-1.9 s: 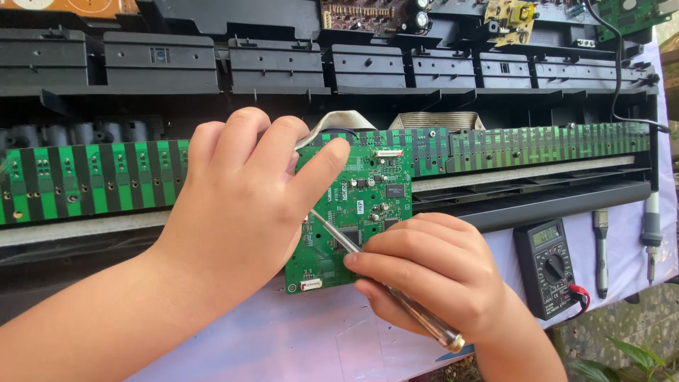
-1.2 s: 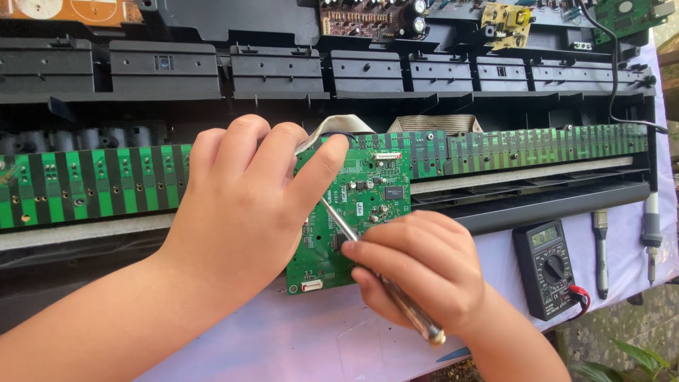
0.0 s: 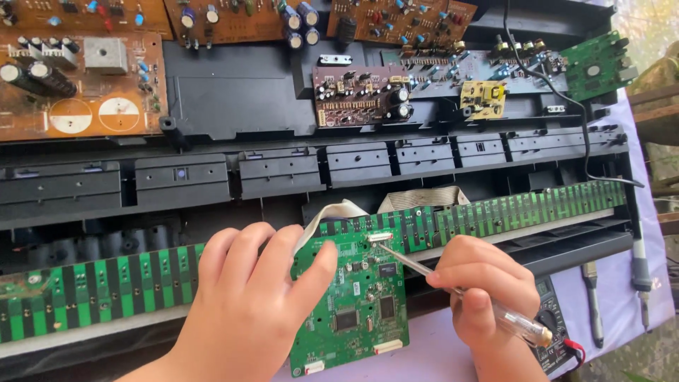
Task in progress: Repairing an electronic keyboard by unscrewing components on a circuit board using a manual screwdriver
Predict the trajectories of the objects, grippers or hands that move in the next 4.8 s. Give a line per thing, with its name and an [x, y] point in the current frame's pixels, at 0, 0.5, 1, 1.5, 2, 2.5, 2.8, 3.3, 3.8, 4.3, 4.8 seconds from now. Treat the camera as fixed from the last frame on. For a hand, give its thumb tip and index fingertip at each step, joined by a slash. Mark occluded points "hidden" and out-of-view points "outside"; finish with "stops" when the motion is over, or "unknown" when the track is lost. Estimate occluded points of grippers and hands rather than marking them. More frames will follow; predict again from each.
clear-handled tester screwdriver: [465, 294] [467, 288] [435, 295] [436, 296] [442, 301] [440, 296] [454, 301] [452, 298] [465, 300] stops
right hand: [475, 297]/[432, 285] [467, 278]/[431, 278] [419, 299]/[409, 293] [436, 318]/[413, 300] [448, 316]/[416, 302] [437, 301]/[417, 303] [435, 297]/[414, 294] [427, 280]/[426, 290] [441, 284]/[434, 290] [442, 279]/[432, 288] [436, 281]/[429, 290]

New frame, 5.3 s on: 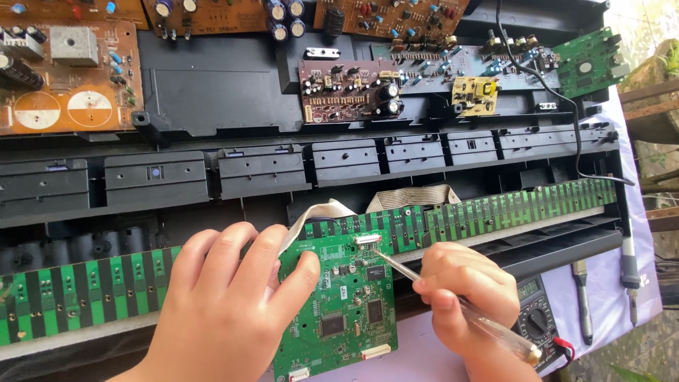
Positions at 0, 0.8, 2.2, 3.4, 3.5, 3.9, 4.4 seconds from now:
clear-handled tester screwdriver: [455, 305] [440, 313] [459, 313] [461, 324] [462, 322] [454, 314] [446, 314]
left hand: [265, 257]/[302, 259] [265, 258]/[303, 258] [266, 254]/[305, 257] [255, 261]/[304, 258] [250, 263]/[302, 256] stops
right hand: [436, 294]/[419, 290] [420, 313]/[411, 298] [464, 326]/[424, 295] [468, 344]/[423, 311] [471, 340]/[424, 309] [469, 338]/[422, 306] [464, 341]/[420, 305]

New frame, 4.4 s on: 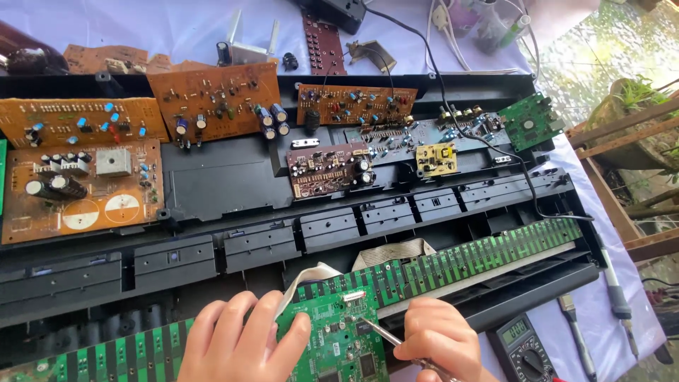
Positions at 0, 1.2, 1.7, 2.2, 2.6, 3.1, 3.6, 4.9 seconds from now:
clear-handled tester screwdriver: [418, 357] [403, 345] [399, 337] [415, 346] [399, 350] [410, 340] [436, 328] [423, 333]
left hand: [250, 328]/[295, 319] [259, 326]/[298, 320] [263, 323]/[301, 317] [256, 326]/[295, 320] [255, 327]/[298, 319] [259, 324]/[297, 318] [261, 324]/[298, 316] [268, 325]/[297, 322]
right hand: [427, 378]/[400, 352] [392, 350]/[394, 349] [395, 350]/[391, 342] [405, 353]/[392, 343] [398, 363]/[385, 353] [401, 341]/[386, 338] [420, 304]/[402, 328] [407, 313]/[391, 335]

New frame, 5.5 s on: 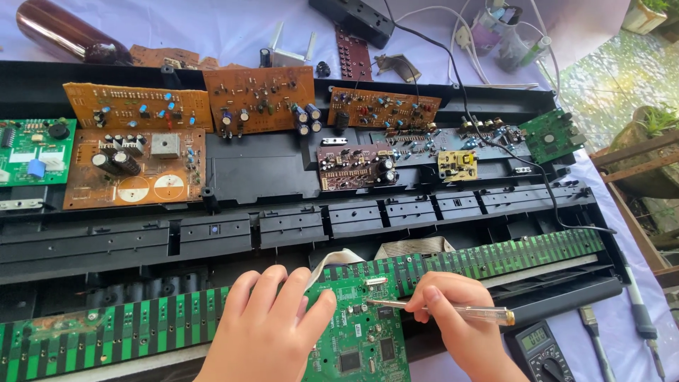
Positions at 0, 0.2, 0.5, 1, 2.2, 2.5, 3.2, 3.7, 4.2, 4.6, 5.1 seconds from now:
clear-handled tester screwdriver: [440, 310] [447, 308] [439, 320] [437, 323] [398, 347] [394, 351] [382, 350] [374, 355] [383, 350] stops
right hand: [425, 286]/[409, 315] [437, 286]/[418, 313] [415, 305]/[404, 322] [417, 310]/[405, 325] [392, 368]/[388, 348] [387, 360]/[394, 353] [381, 365]/[386, 370] [371, 363]/[385, 373] [377, 358]/[390, 362] [380, 359]/[395, 371] [378, 371]/[392, 365]

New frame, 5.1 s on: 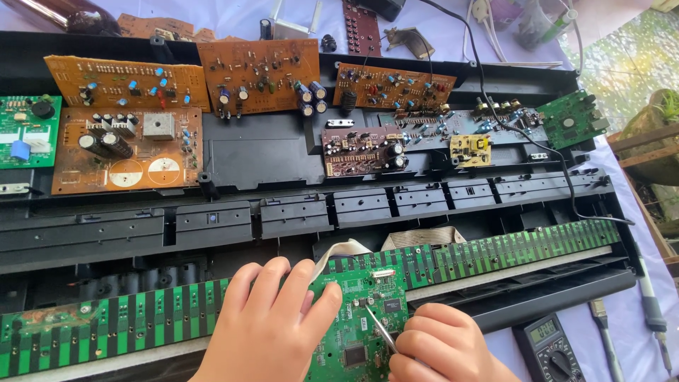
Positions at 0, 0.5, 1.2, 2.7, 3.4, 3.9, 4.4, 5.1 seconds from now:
clear-handled tester screwdriver: [397, 350] [404, 346] [407, 348] [437, 342] [437, 346] [446, 343] [433, 341] [448, 339]
right hand: [388, 370]/[402, 362] [392, 362]/[395, 347] [405, 366]/[402, 351] [445, 353]/[424, 344] [444, 351]/[427, 348] [455, 340]/[439, 345] [443, 356]/[424, 343] [472, 352]/[441, 345]

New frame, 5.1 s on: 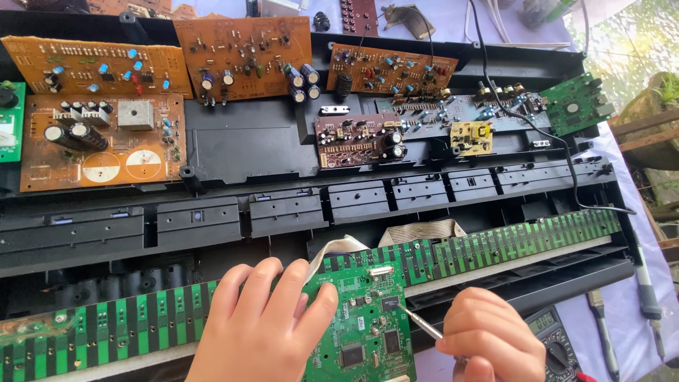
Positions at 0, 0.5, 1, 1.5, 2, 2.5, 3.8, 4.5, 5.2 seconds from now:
clear-handled tester screwdriver: [450, 346] [449, 347] [479, 377] [495, 344] [470, 346] [432, 347] [400, 342] [421, 355] [412, 357]
right hand: [477, 364]/[442, 350] [462, 361]/[439, 351] [478, 379]/[448, 363] [490, 312]/[461, 334] [468, 332]/[451, 339] [440, 373]/[429, 350] [410, 339]/[431, 374] [421, 358]/[440, 373] [415, 370]/[417, 370]

